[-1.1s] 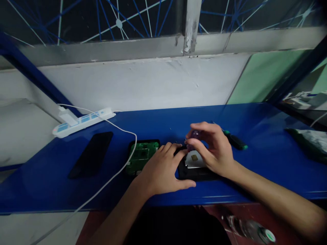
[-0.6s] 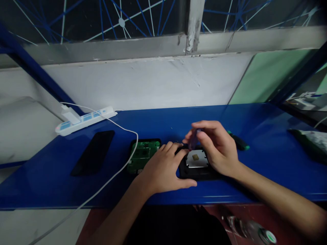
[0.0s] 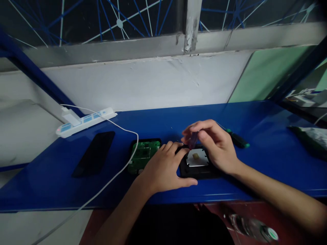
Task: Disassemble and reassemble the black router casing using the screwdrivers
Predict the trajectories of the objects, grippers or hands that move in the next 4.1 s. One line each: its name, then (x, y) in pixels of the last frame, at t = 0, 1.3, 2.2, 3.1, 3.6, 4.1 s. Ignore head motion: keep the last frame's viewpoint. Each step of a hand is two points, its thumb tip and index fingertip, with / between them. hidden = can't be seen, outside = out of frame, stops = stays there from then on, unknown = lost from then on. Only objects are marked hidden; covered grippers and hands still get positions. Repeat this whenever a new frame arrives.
screwdriver with clear purple and red handle: (193, 141) (194, 136) (200, 122) stops
left hand: (196, 184)/(190, 152) (197, 185)/(187, 146) (191, 142)/(183, 136) (174, 138)/(178, 134) stops
right hand: (197, 135)/(193, 131) (202, 123)/(200, 118) (208, 110)/(208, 107) stops

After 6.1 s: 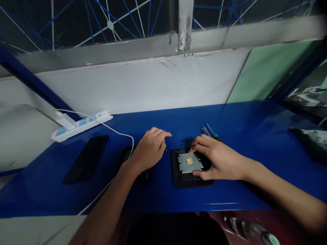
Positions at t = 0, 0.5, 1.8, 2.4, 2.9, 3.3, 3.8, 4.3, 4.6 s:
silver metal plate with yellow pad: (190, 162) (192, 144) (183, 143) (181, 141) (181, 143) (180, 147) (187, 150) (183, 146) (183, 142)
left hand: (164, 139)/(173, 137) (167, 137)/(173, 134) (181, 151)/(179, 135) (179, 149)/(177, 134) (177, 150)/(177, 135) (184, 154)/(182, 139) (195, 166)/(190, 138) (188, 156)/(185, 136) (184, 152)/(181, 133)
right hand: (195, 172)/(191, 156) (195, 156)/(193, 138) (188, 158)/(186, 132) (188, 153)/(186, 130) (187, 155)/(186, 133) (185, 164)/(181, 135) (184, 164)/(181, 139) (186, 155)/(186, 135) (189, 151)/(188, 132)

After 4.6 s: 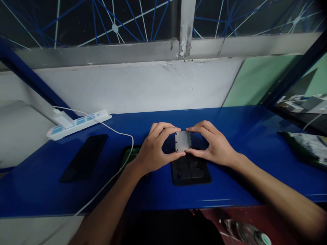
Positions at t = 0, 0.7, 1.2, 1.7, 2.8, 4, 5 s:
left hand: (183, 151)/(181, 132) (179, 148)/(177, 130) (178, 147)/(176, 129) (179, 150)/(179, 132) (185, 153)/(181, 137) (180, 151)/(180, 135) (178, 151)/(179, 136)
right hand: (188, 150)/(188, 132) (190, 148)/(190, 129) (191, 148)/(190, 129) (189, 151)/(188, 131) (184, 165)/(181, 136) (188, 150)/(185, 132) (188, 152)/(186, 133)

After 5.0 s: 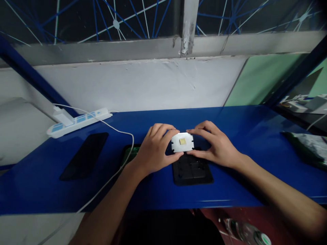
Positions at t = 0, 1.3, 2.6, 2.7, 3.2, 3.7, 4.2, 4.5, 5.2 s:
screwdriver with clear purple and red handle: hidden (208, 129) (210, 122) (208, 121) (203, 125) (207, 124) (208, 129) (207, 131) (207, 131)
silver metal plate with yellow pad: (182, 142) (192, 160) stops
left hand: (180, 150)/(181, 136) (191, 168)/(189, 155) (179, 140)/(180, 144) (182, 144)/(184, 146) (186, 150)/(187, 149) (188, 152)/(187, 148) (202, 165)/(195, 155) (202, 167)/(194, 156) (200, 166)/(196, 157)
right hand: (190, 152)/(188, 132) (199, 129)/(197, 127) (213, 117)/(213, 106) (212, 117)/(213, 107) (208, 121)/(210, 112) (212, 118)/(215, 109) (211, 119)/(213, 112) (209, 122)/(209, 115) (209, 122)/(209, 114)

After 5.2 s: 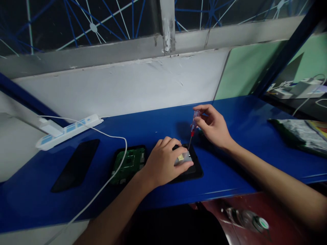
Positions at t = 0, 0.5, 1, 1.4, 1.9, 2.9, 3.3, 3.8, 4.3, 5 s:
screwdriver with clear purple and red handle: (194, 127) (193, 127) (193, 128) (194, 128) (193, 127) (190, 129) stops
left hand: (190, 162)/(186, 154) (189, 161)/(187, 155) (189, 161)/(187, 155) (189, 161)/(187, 154) (188, 160)/(186, 154) (187, 159)/(184, 153) (181, 161)/(181, 155) (179, 179)/(174, 157) (180, 180)/(174, 160) (181, 181)/(175, 160)
right hand: (195, 118)/(195, 111) (194, 119)/(195, 111) (193, 119)/(195, 111) (194, 119)/(195, 111) (193, 119)/(195, 111) (187, 133)/(187, 116) (194, 126)/(186, 111) (193, 129)/(185, 112) (191, 130)/(184, 114) (196, 127)/(185, 112)

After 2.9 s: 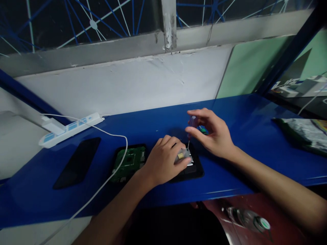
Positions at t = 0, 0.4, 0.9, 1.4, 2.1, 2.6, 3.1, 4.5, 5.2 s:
left hand: (188, 158)/(185, 152) (182, 160)/(182, 154) (180, 178)/(175, 156) (180, 179)/(175, 158) (182, 180)/(175, 159) (182, 180)/(175, 160) (182, 180)/(174, 155) (187, 181)/(174, 156) (182, 179)/(175, 156)
right hand: (188, 131)/(188, 114) (196, 125)/(188, 108) (194, 127)/(187, 110) (193, 128)/(185, 112) (197, 125)/(186, 109) (190, 128)/(185, 114) (189, 129)/(186, 114) (188, 131)/(185, 119) (190, 130)/(184, 118)

